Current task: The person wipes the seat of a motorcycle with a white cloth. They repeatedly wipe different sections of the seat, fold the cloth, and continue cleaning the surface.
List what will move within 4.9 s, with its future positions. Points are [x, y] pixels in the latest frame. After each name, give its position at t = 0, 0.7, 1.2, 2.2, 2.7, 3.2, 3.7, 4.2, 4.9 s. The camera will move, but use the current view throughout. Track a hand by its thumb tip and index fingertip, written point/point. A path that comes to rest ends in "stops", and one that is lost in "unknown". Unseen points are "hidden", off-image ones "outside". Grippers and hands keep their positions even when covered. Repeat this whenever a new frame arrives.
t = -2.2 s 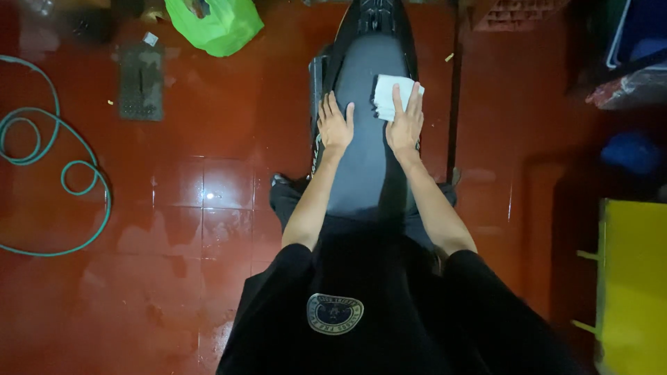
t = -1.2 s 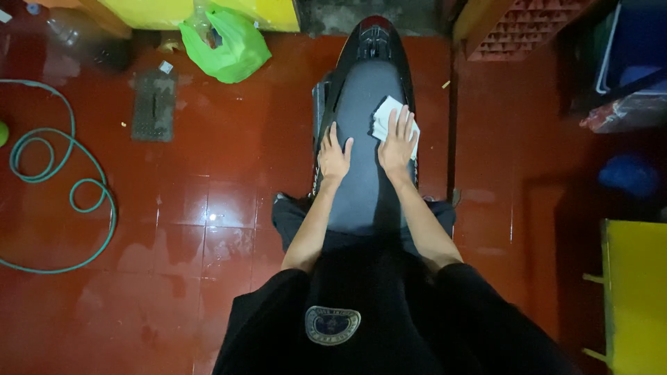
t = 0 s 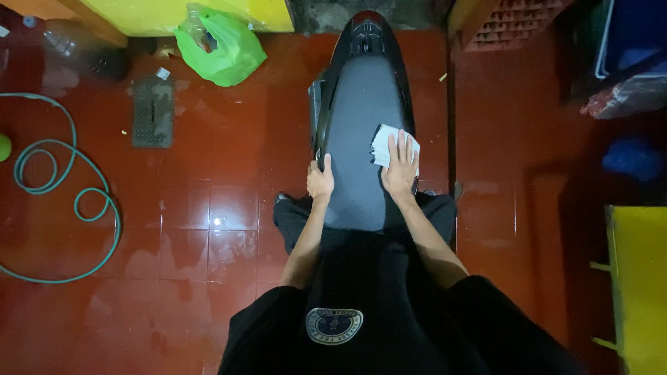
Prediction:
white cloth: [393, 148] [370, 140] [371, 83] [337, 151] [343, 87] [333, 157] [323, 108] [339, 146] [321, 114]
left hand: [329, 156]/[321, 165] [347, 138]/[329, 135] [345, 140]/[327, 134] [337, 148]/[323, 141] [344, 109]/[351, 74] [335, 176]/[345, 148] [322, 127]/[318, 102] [342, 167]/[349, 135] [335, 128]/[331, 100]
right hand: [388, 165]/[390, 134] [371, 157]/[377, 150] [364, 105]/[354, 76] [350, 148]/[359, 124] [360, 153]/[365, 130] [361, 142]/[365, 122] [364, 142]/[368, 123] stops

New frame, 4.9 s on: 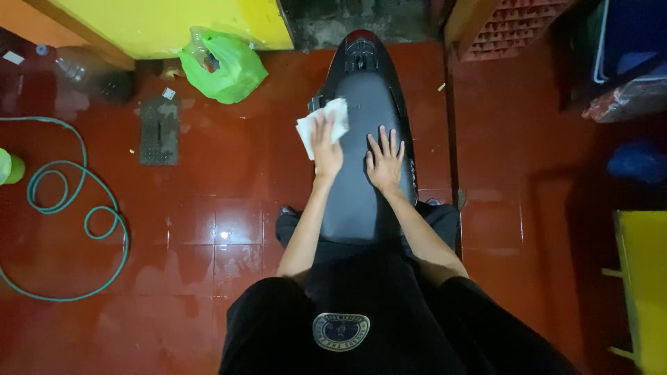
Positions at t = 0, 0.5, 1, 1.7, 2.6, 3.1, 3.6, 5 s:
white cloth: [323, 125] [341, 170] [383, 194] [389, 106] [388, 146] [417, 176] [421, 176] [429, 186]
left hand: [337, 138]/[333, 111] [350, 186]/[356, 163] [382, 181]/[382, 180] [352, 150]/[329, 139] [352, 144]/[326, 139] [340, 149]/[324, 159] [340, 152]/[325, 162] [345, 152]/[333, 163]
right hand: [368, 152]/[367, 135] [367, 152]/[366, 135] [416, 170]/[397, 150] [371, 114]/[396, 105] [389, 163]/[384, 136] [404, 182]/[416, 177] [409, 172]/[420, 171] [421, 184]/[424, 184]

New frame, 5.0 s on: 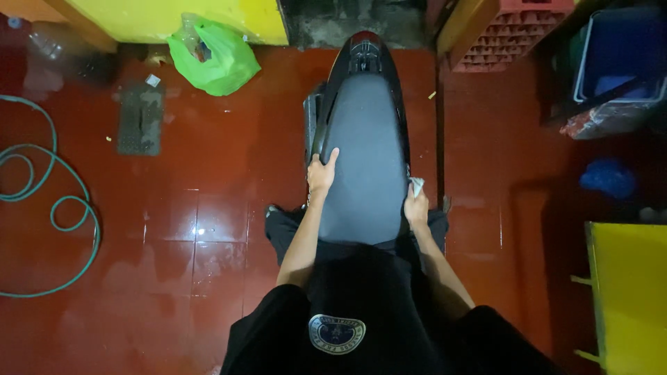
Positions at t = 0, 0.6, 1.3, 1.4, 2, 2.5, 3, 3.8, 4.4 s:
white cloth: [416, 186] [397, 135] [381, 158] [363, 172] [305, 163] [334, 143] [315, 187] [320, 189] [366, 198]
left hand: [336, 150]/[323, 160] [332, 151]/[319, 161] [333, 159]/[315, 160] [340, 165]/[324, 158] [308, 165]/[307, 164] [330, 163]/[330, 135] [313, 200]/[311, 183] [327, 205]/[318, 179] [364, 187]/[362, 186]
right hand: [408, 184]/[411, 185] [390, 139]/[401, 129] [381, 160]/[390, 156] [369, 165]/[370, 160] [363, 153]/[365, 135] [364, 158]/[365, 139] [364, 156]/[365, 137] [366, 153]/[368, 134] [398, 161]/[377, 150]

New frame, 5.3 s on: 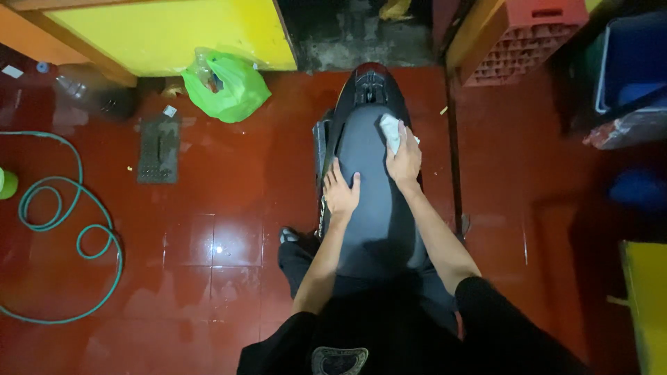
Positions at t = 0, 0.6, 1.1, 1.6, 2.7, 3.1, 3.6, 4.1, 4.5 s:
white cloth: [393, 131] [408, 201] [405, 155] [418, 196] [399, 186] [433, 163] [393, 175] [439, 159] [392, 151]
left hand: [358, 174]/[335, 159] [359, 170]/[336, 155] [352, 176]/[332, 161] [342, 206]/[324, 193] [348, 174]/[326, 167] [340, 176]/[328, 168] stops
right hand: [389, 144]/[402, 121] [409, 213]/[414, 188] [402, 169]/[414, 148] [408, 205]/[419, 195] [401, 197]/[405, 174] [419, 168]/[431, 162] [392, 193]/[387, 167] [424, 166]/[437, 160] [392, 166]/[396, 141]

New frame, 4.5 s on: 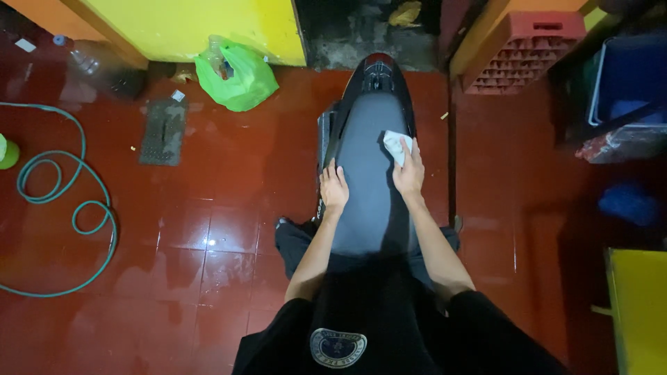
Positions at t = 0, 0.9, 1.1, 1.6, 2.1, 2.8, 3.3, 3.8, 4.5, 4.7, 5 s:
white cloth: [397, 146] [407, 143] [396, 151] [413, 199] [433, 157] [357, 189] [334, 190] [351, 162] [382, 219] [384, 208] [413, 157]
left hand: [341, 167]/[334, 159] [340, 168]/[333, 159] [341, 168]/[334, 160] [341, 170]/[334, 161] [338, 168]/[331, 158] [351, 188]/[346, 180] [337, 189]/[322, 175] [349, 182]/[353, 153] [380, 207]/[378, 206] [397, 194]/[389, 188] [390, 154]/[380, 140]
right hand: [395, 162]/[402, 137] [398, 151]/[414, 137] [392, 166]/[399, 140] [409, 208]/[418, 190] [420, 166]/[435, 158] [357, 192]/[362, 182] [377, 187]/[384, 164] [388, 187]/[397, 169] [415, 196]/[382, 194] [394, 202]/[386, 197] [415, 173]/[412, 161]

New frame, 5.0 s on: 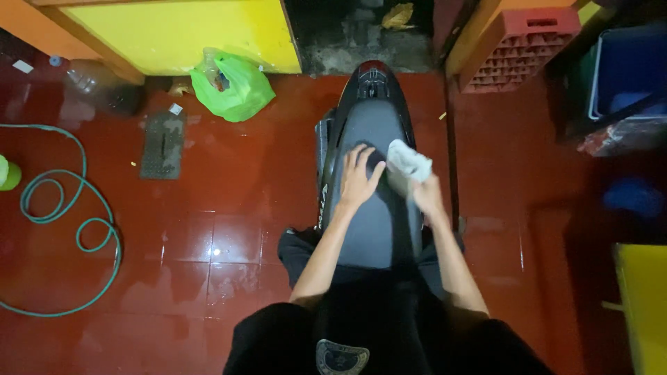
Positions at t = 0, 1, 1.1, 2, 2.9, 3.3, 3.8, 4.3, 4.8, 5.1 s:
white cloth: [407, 166] [403, 147] [404, 151] [425, 166] [420, 195] [413, 169] [347, 211] [335, 136] [349, 168] [328, 218]
left hand: [384, 163]/[374, 150] [361, 165]/[336, 154] [360, 164]/[335, 155] [358, 167]/[337, 156] [347, 201]/[328, 186] [339, 211]/[322, 196] [352, 222]/[339, 196] [333, 149]/[322, 127] [342, 187]/[354, 161] [322, 237]/[322, 215]
right hand: [410, 182]/[407, 170] [399, 163]/[410, 149] [401, 169]/[410, 156] [417, 176]/[421, 177] [420, 203]/[426, 193] [406, 183]/[414, 164] [347, 217]/[350, 209] [387, 191]/[392, 173] [385, 189]/[392, 171] [381, 185]/[388, 167]

